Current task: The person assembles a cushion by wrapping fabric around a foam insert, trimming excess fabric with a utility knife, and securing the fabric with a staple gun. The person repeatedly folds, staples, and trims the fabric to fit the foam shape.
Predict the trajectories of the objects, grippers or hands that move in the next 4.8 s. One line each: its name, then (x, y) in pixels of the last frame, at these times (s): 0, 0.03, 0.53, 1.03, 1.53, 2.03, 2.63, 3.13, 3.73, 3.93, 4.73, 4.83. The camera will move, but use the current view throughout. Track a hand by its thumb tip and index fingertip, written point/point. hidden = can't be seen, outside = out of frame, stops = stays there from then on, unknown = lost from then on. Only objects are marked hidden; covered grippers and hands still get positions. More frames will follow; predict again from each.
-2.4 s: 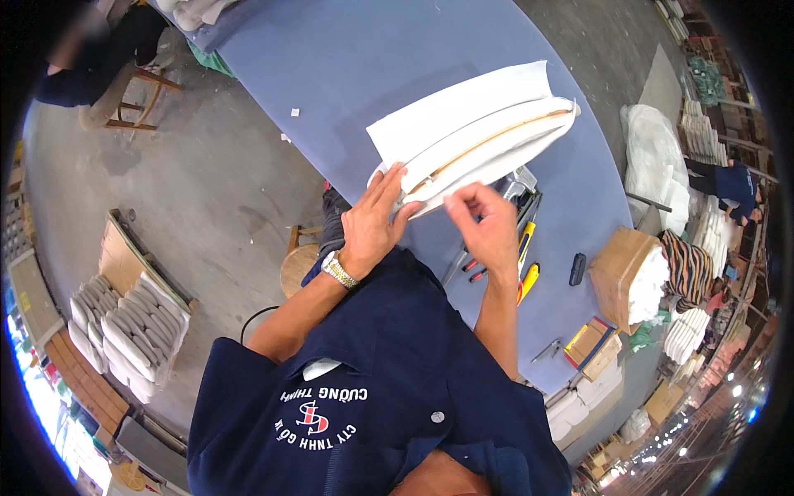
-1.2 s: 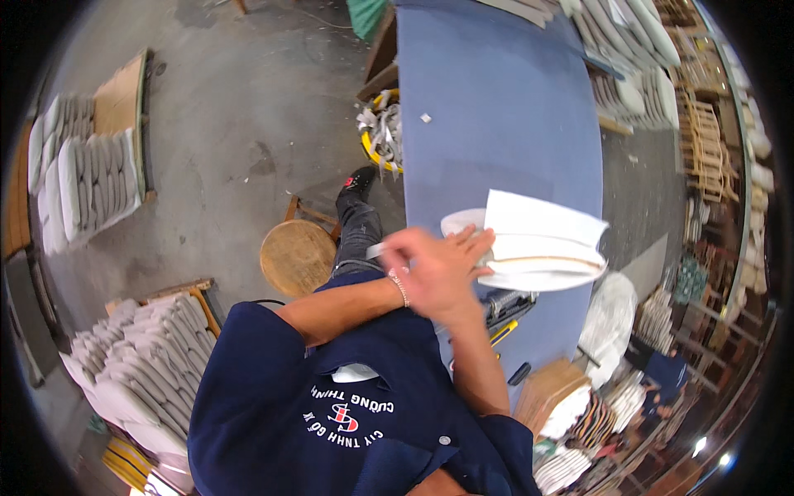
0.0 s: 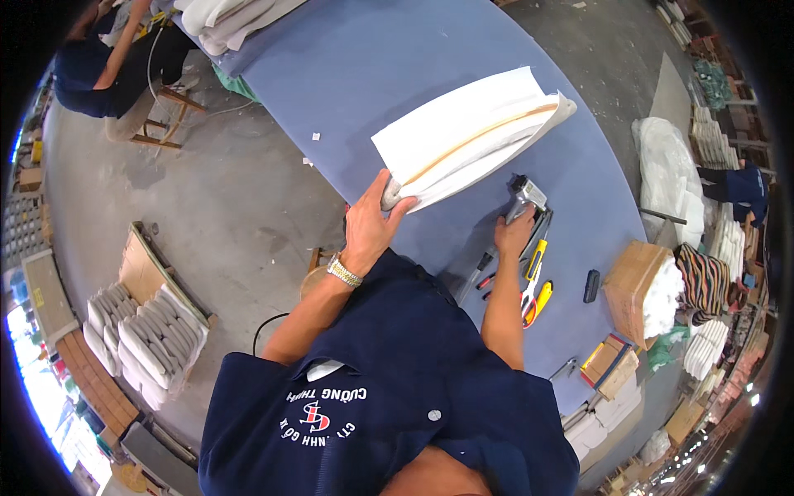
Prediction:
silver pneumatic staple gun: (524, 205) (524, 204) (490, 228) (442, 212) (437, 220) (433, 220) (423, 229) (432, 222) (428, 229) (431, 238) (462, 233) (473, 247)
left hand: (411, 200)/(384, 171) (410, 199)/(383, 172) (403, 194)/(392, 166) (395, 202)/(396, 169) (397, 203)/(396, 169) (396, 202)/(397, 167) (393, 212)/(394, 175) (398, 208)/(389, 164) (398, 214)/(395, 173) (398, 216)/(398, 176) (408, 207)/(383, 158) (406, 209)/(384, 161)
right hand: (500, 217)/(529, 203) (502, 217)/(531, 203) (470, 245)/(483, 227) (427, 233)/(431, 219) (422, 239)/(428, 223) (420, 238)/(427, 220) (414, 247)/(416, 220) (419, 241)/(428, 225) (419, 251)/(424, 228) (424, 259)/(428, 232) (463, 232)/(477, 216) (480, 210)/(490, 195)

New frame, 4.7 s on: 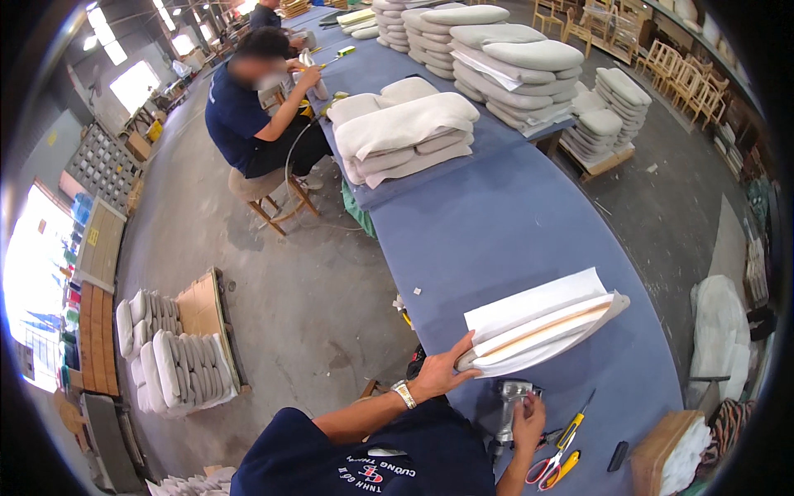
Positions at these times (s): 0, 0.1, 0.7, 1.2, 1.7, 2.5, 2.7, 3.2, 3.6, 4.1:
light gray fabric-covered cushion: (541, 326) (543, 330) (542, 353) (534, 370) (533, 354) (529, 322) (532, 322) (520, 318) (510, 308) (508, 303)
left hand: (478, 373)/(472, 330) (476, 375)/(471, 332) (467, 394)/(469, 341) (461, 403)/(470, 351) (464, 338)/(464, 336) (469, 372)/(475, 335) (480, 369)/(487, 326) (543, 315)/(541, 269) (570, 265)/(569, 233) (471, 333)/(458, 302)
right hand: (516, 403)/(531, 392) (535, 386)/(546, 375) (596, 356)/(596, 356) (600, 379)/(591, 369) (586, 367)/(580, 358) (557, 325)/(552, 321) (556, 312)/(548, 316) (549, 306)/(540, 310) (554, 305)/(541, 313) (553, 300)/(542, 310)

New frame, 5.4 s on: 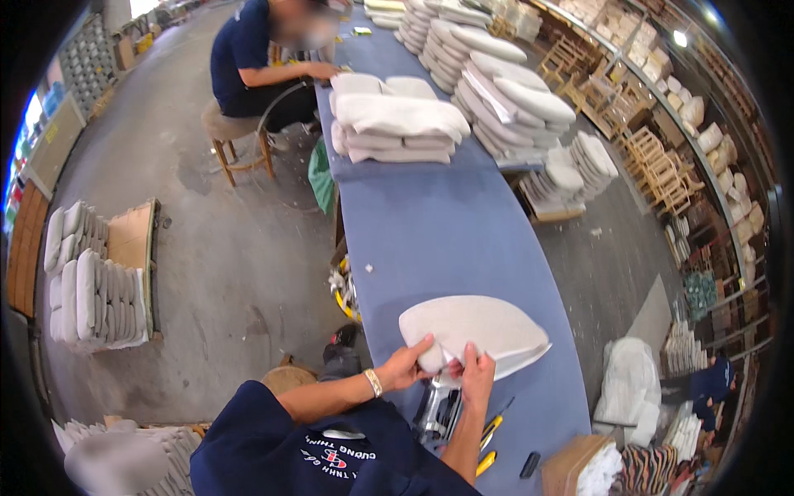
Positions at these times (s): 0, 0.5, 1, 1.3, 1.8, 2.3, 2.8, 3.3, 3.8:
light gray fabric-covered cushion: (475, 335) (465, 336) (463, 332) (465, 329) (467, 328) (468, 325) (472, 316) (473, 309) (472, 300)
left hand: (426, 335)/(435, 340) (406, 331)/(418, 343) (413, 361)/(415, 335) (412, 357)/(423, 340) (410, 352)/(423, 338) (414, 343)/(416, 319) (413, 331)/(413, 308) (401, 322)/(403, 302) (400, 313)/(400, 293)
right hand: (466, 342)/(453, 357) (435, 342)/(425, 362) (437, 341)/(430, 361) (437, 337)/(430, 360) (436, 330)/(429, 351) (428, 331)/(423, 350) (425, 321)/(420, 342) (412, 318)/(404, 325) (406, 312)/(398, 316)

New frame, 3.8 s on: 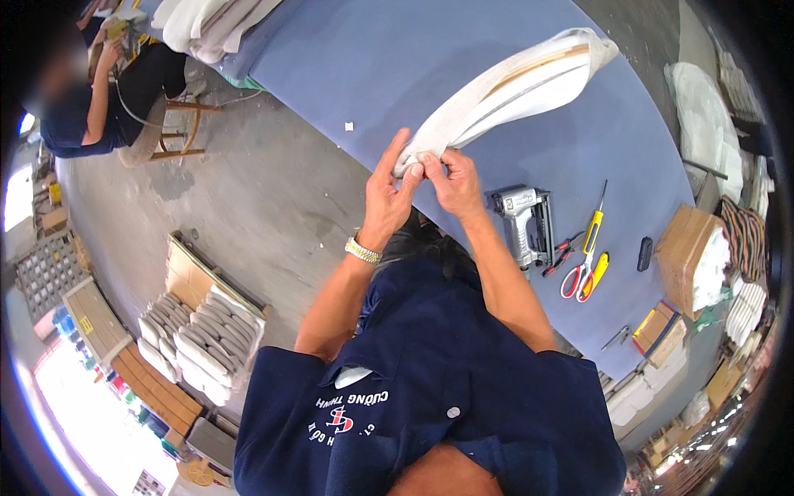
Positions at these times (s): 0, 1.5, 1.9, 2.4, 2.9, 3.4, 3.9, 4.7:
light gray fabric-covered cushion: (502, 89) (521, 134) (519, 139) (514, 141) (506, 150) (510, 147) (517, 109) (522, 131)
silver pneumatic staple gun: (524, 221) (521, 228) (506, 218) (502, 230) (531, 247) (510, 239) (507, 219) (558, 212)
left hand: (418, 160)/(403, 131) (455, 181)/(435, 143) (456, 191)/(445, 145) (456, 207)/(454, 155) (471, 229)/(483, 175) (461, 213)/(467, 163) (438, 170)/(431, 123) (435, 191)/(454, 135)
right hand: (424, 155)/(419, 162) (503, 244)/(516, 227) (486, 238)/(491, 224) (485, 247)/(492, 229) (507, 256)/(503, 250) (488, 249)/(492, 235) (491, 239)/(513, 212) (599, 118)/(597, 123)

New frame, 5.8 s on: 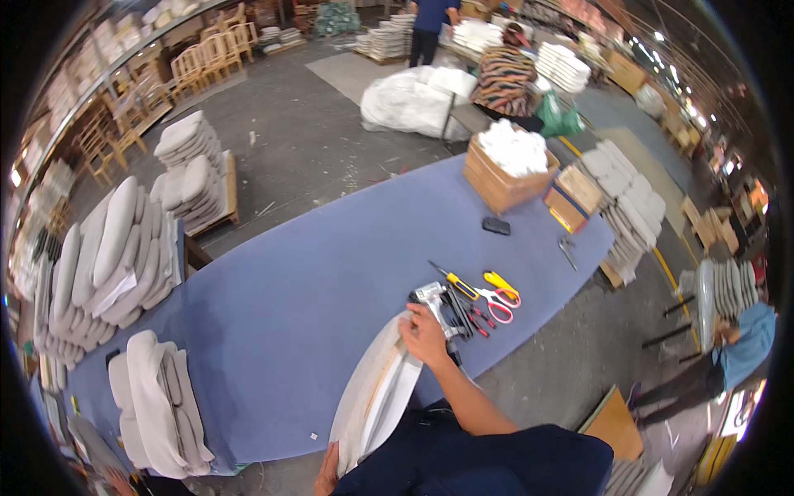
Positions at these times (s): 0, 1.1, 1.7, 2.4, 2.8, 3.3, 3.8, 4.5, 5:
light gray fabric-covered cushion: (376, 394) (379, 379) (380, 354) (385, 356) (377, 378) stops
silver pneumatic staple gun: (438, 308) (438, 308) (438, 308) (438, 308) (438, 308) (438, 308) (444, 315) (453, 307) (461, 333)
left hand: (360, 464)/(342, 437) (393, 382)/(380, 346) (402, 369)/(406, 324) (396, 340)/(396, 311) (407, 338)/(404, 315) (409, 337)/(402, 313) (418, 336)/(408, 313) (418, 335)/(398, 314) (421, 339)/(400, 316)
right hand: (400, 324)/(409, 333) (409, 330)/(412, 338) (408, 334)/(418, 343) (409, 336)/(411, 347) (411, 340)/(408, 347) (415, 339)/(409, 345) (422, 337)/(425, 315) (447, 311)/(457, 291) (446, 346)/(458, 320)

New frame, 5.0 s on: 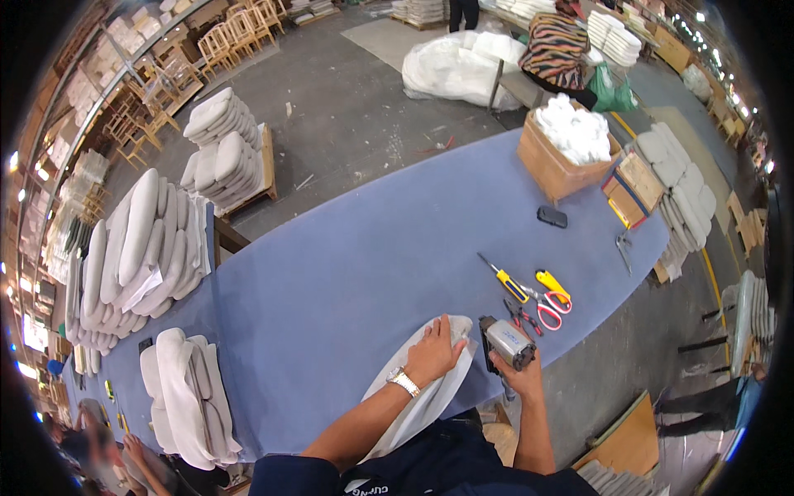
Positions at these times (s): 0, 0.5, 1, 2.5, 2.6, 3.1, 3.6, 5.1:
silver pneumatic staple gun: (506, 345) (496, 359) (491, 354) (477, 354) (477, 354) (478, 361) (479, 357) (462, 364)
left hand: (463, 344)/(442, 316) (456, 349)/(440, 316) (452, 356)/(444, 318) (434, 338)/(431, 320) (441, 351)/(433, 321) (442, 360)/(427, 324) (444, 365)/(431, 326) (423, 383)/(412, 342)
right hand: (489, 358)/(504, 327) (484, 374)/(490, 341) (487, 376)/(483, 342) (469, 369)/(470, 337) (469, 369)/(469, 337) (470, 374)/(471, 343) (475, 375)/(472, 343) (450, 379)/(453, 352)

